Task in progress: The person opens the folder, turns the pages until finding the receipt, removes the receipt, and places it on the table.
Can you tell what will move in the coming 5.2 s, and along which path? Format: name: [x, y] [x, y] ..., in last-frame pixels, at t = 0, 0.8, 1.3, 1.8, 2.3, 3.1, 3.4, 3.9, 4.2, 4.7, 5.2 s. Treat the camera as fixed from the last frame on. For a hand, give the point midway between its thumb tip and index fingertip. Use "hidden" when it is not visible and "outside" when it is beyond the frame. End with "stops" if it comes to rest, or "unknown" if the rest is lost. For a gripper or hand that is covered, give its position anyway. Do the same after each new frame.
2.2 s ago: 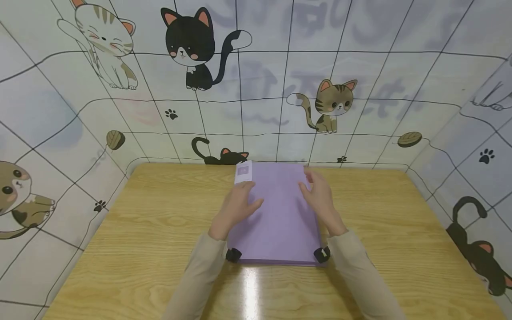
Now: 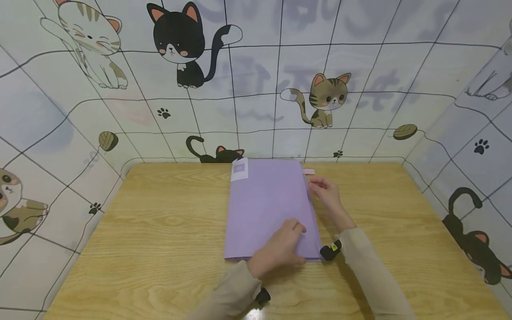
purple folder: [271, 209] [271, 209] [270, 209] [269, 205] [267, 201] [257, 194] [250, 189] [231, 201] [213, 196] [199, 198] [192, 201]
left hand: [307, 246] [305, 248] [305, 249] [304, 240] [296, 233] [272, 223] [257, 221] [222, 217] [192, 214] [163, 217] [140, 225]
right hand: [313, 183] [315, 184] [318, 183] [312, 187] [304, 194] [295, 196] [295, 197] [294, 197] [294, 199] stops

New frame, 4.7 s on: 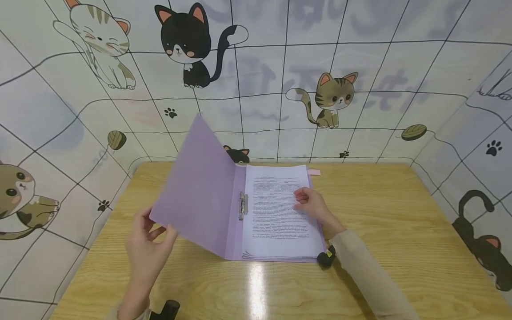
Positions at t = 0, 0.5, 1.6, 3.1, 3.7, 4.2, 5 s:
purple folder: [204, 197] [197, 200] [201, 210] stops
left hand: [169, 215] [147, 223] [141, 246] [187, 229] [198, 230] stops
right hand: [298, 201] [298, 202] [298, 202] [298, 202] [298, 202] [302, 181] [306, 164]

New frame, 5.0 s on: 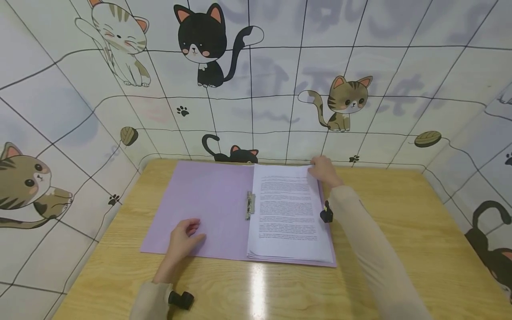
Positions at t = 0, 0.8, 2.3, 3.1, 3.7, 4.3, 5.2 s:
printed white page: [287, 212] [287, 209] [287, 204] [280, 201] [272, 198] [266, 196] [257, 194]
left hand: [204, 229] [204, 229] [204, 229] [204, 221] [214, 214] [240, 205] [262, 207]
right hand: [315, 166] [312, 165] [305, 177] [289, 170] [279, 167] [270, 167] [258, 171]

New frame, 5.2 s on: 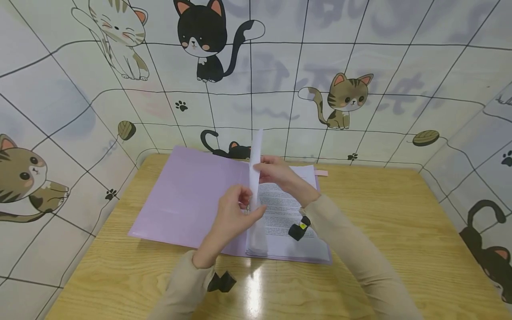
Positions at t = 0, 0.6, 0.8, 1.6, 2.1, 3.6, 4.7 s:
printed white page: [256, 191] [256, 192] [255, 192] [245, 197] [233, 196] [224, 203] [224, 205]
left hand: [260, 204] [255, 204] [252, 203] [231, 204] [211, 203] [192, 214] [196, 219]
right hand: [257, 167] [256, 167] [255, 168] [258, 170] [268, 173] [297, 169] [317, 158]

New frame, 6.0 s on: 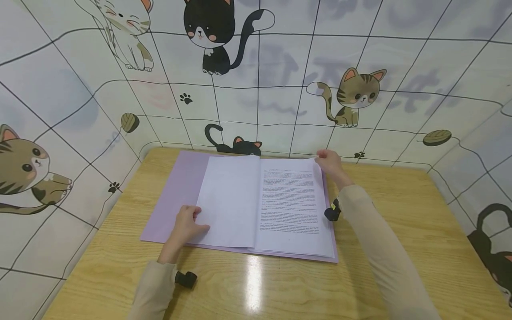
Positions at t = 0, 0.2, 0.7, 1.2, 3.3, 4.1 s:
right hand: [320, 156] [319, 156] [314, 158] [314, 164] [322, 159] [320, 166]

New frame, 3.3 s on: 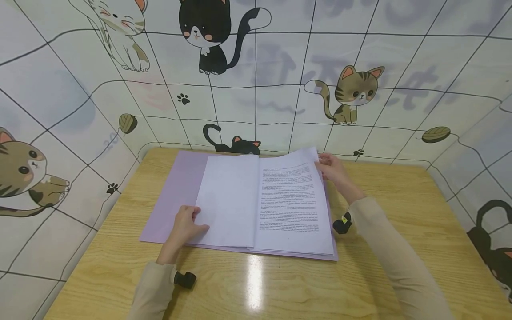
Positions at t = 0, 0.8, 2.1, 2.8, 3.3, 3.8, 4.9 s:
printed white page: [292, 201] [292, 201] [291, 198] [286, 194] [281, 192] [279, 192] [272, 188]
left hand: [206, 220] [205, 220] [205, 220] [208, 218] [215, 215] [232, 215] [268, 227]
right hand: [320, 158] [319, 165] [310, 180] [296, 172] [290, 169] [284, 166] [274, 163]

